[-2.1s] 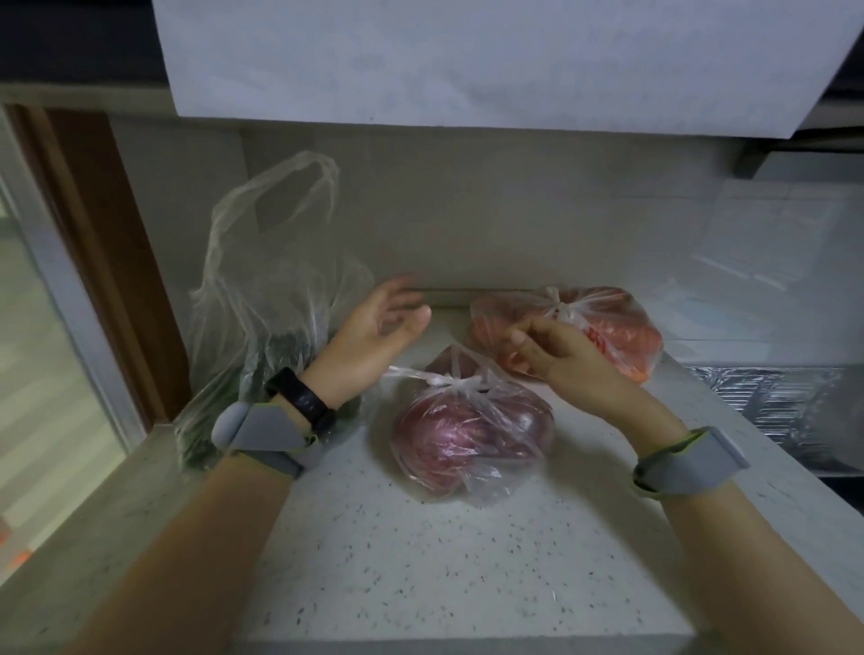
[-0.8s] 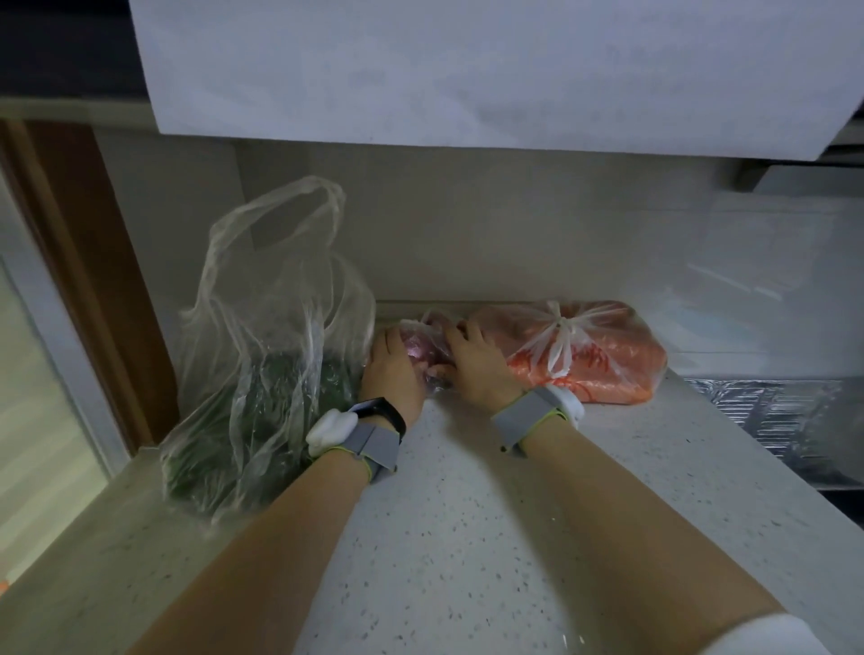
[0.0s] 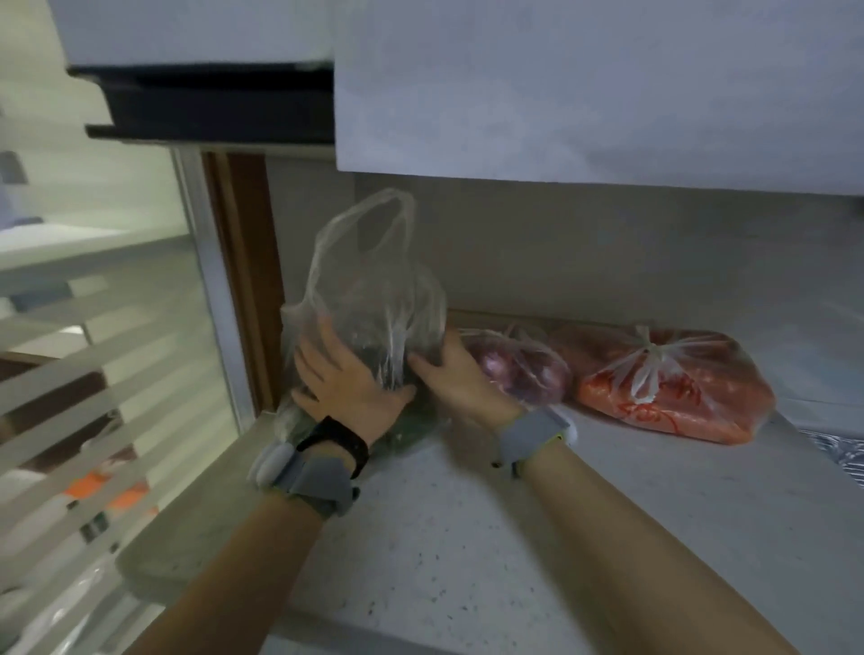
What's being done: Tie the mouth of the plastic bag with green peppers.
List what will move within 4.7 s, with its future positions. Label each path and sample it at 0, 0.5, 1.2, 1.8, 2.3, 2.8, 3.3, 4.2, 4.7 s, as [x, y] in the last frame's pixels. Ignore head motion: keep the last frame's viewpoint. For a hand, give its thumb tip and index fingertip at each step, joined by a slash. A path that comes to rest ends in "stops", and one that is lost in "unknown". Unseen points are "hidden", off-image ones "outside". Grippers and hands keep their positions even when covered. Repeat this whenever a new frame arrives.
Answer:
plastic bag of green peppers: [374, 385] [395, 432] [544, 550] [522, 537] [521, 551] [524, 557] [517, 548] [505, 527] [515, 524]
left hand: [414, 382]/[320, 324] [367, 399]/[362, 409] [506, 380]/[453, 331] [501, 275]/[514, 302] [585, 402]/[613, 393] [609, 334]/[602, 397] [571, 320]/[576, 378] [536, 371]/[553, 364] [510, 355]/[515, 362]
right hand: [404, 352]/[406, 330] [460, 367]/[449, 384] [664, 387]/[627, 373] [587, 309]/[558, 320] [587, 339]/[596, 337] [566, 375]/[546, 367] [610, 314]/[587, 331] [534, 393]/[563, 367] [519, 358]/[492, 366]

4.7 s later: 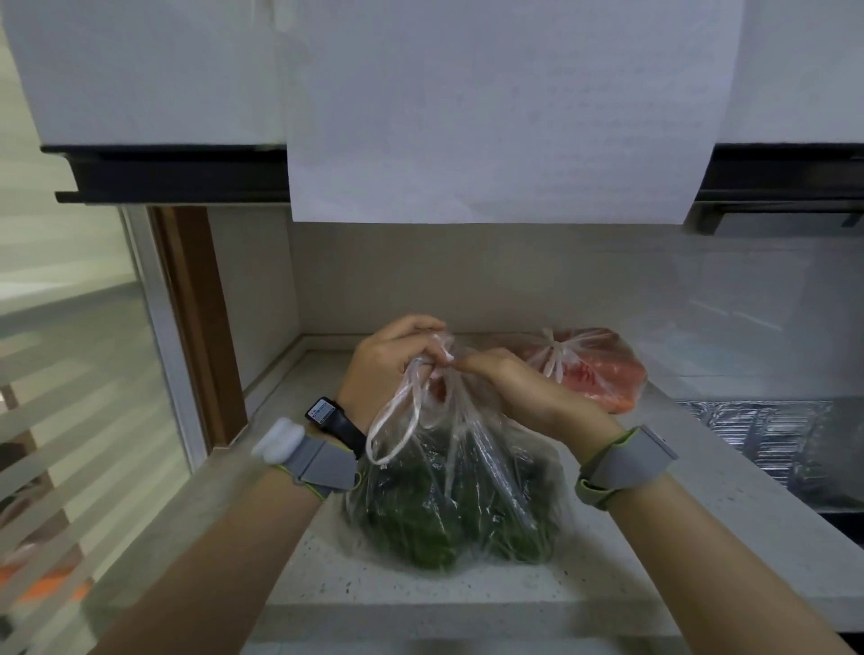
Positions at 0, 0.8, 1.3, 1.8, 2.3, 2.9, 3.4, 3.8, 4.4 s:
left hand: [439, 357]/[443, 362] [372, 329]/[400, 368] [302, 307]/[298, 335] [269, 420]/[229, 442] [365, 483]/[334, 470] [458, 450]/[416, 414] [470, 470]/[436, 422] [468, 466]/[441, 444] [423, 380]/[408, 348]
right hand: [445, 356]/[426, 368] [487, 321]/[506, 339] [522, 301]/[521, 305] [576, 402]/[599, 402] [558, 371]/[536, 379] [470, 398]/[475, 370] [448, 431]/[448, 391] [449, 449]/[445, 401] [464, 396]/[473, 412]

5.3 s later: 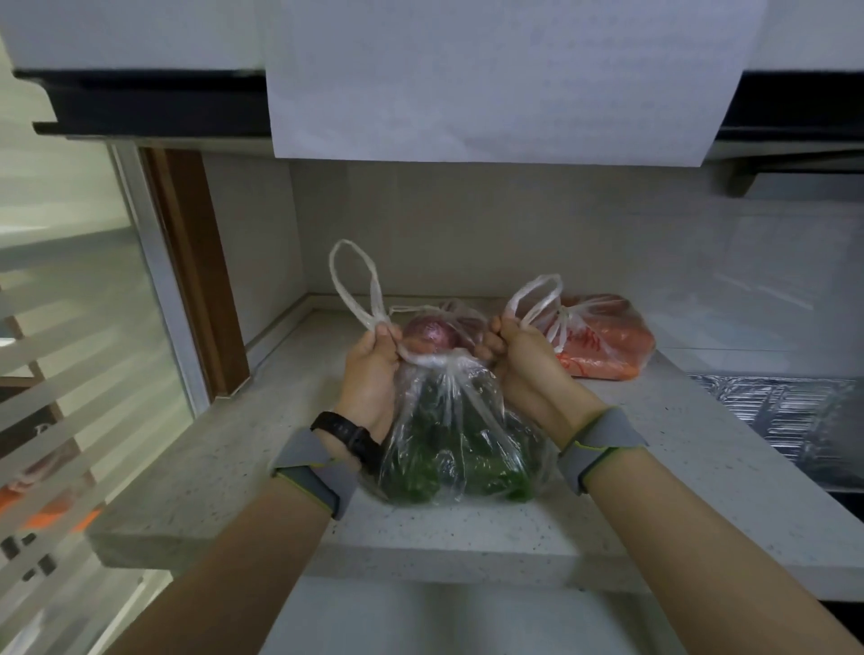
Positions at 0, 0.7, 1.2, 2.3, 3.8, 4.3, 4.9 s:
left hand: [384, 323]/[408, 339] [379, 346]/[302, 265] [430, 358]/[432, 353] [407, 358]/[401, 370] [405, 363]/[399, 386] [399, 362]/[399, 380] [415, 358]/[406, 370]
right hand: [504, 314]/[498, 329] [483, 334]/[490, 369] stops

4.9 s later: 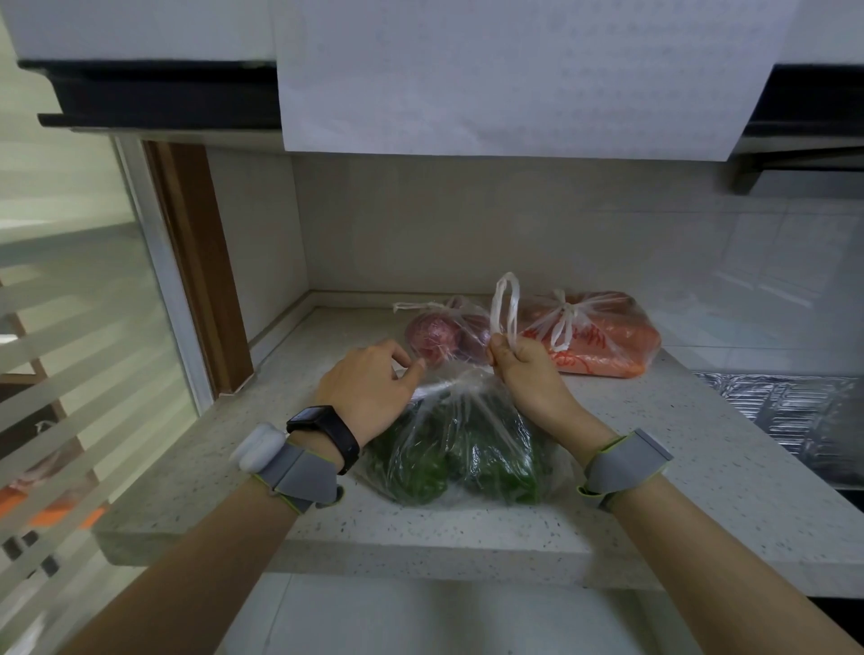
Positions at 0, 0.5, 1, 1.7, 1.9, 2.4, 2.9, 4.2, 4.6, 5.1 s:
plastic bag of green peppers: [458, 440] [458, 445] [457, 444] [467, 444] [464, 440] [479, 417] [478, 417] [477, 418] [477, 416] [482, 411]
left hand: [422, 354]/[412, 366] [409, 356]/[372, 394] [462, 351]/[456, 303] [516, 332]/[520, 353] [484, 312]/[498, 343] [483, 283]/[494, 316] [468, 310]/[471, 336] [461, 318]/[465, 329] [477, 341]/[479, 331] [481, 324]/[478, 325]
right hand: [496, 332]/[496, 368] [499, 323]/[498, 359] [497, 296]/[484, 333] [470, 279]/[475, 313] [486, 335]/[498, 349] [556, 277]/[568, 309] [521, 302]/[527, 293] [468, 342]/[473, 354] [479, 330]/[481, 347] [483, 320]/[461, 319]

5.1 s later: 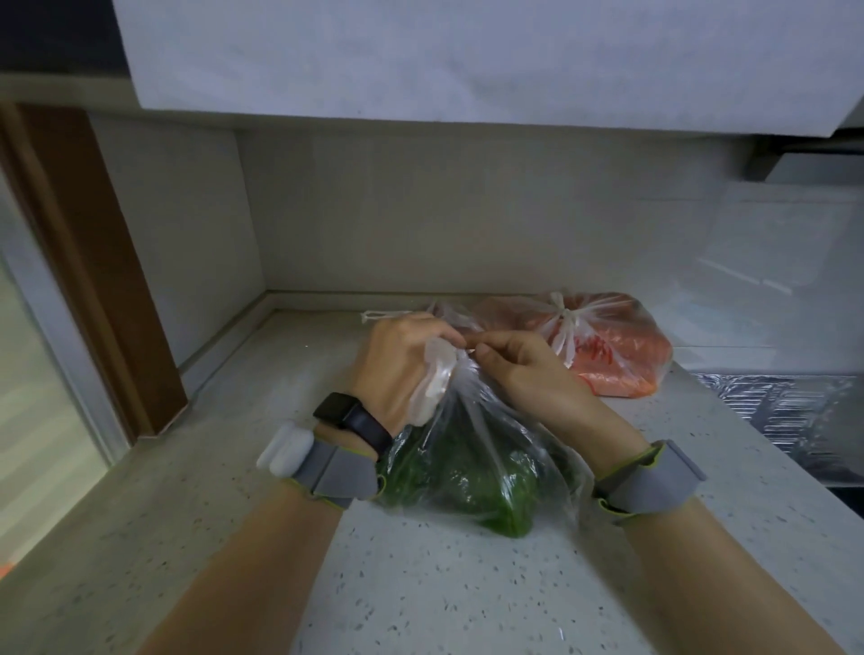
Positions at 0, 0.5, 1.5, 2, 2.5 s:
plastic bag of green peppers: [473, 459] [459, 479] [454, 481] [445, 480] [444, 471]
left hand: [471, 354]/[466, 352] [467, 345]/[451, 352] [397, 318]/[414, 356] [366, 361]/[361, 356] [320, 318]/[273, 291]
right hand: [472, 343]/[444, 344] [463, 354]/[442, 350] [468, 372]/[470, 360] [460, 381]/[468, 380] [478, 376]/[471, 355]

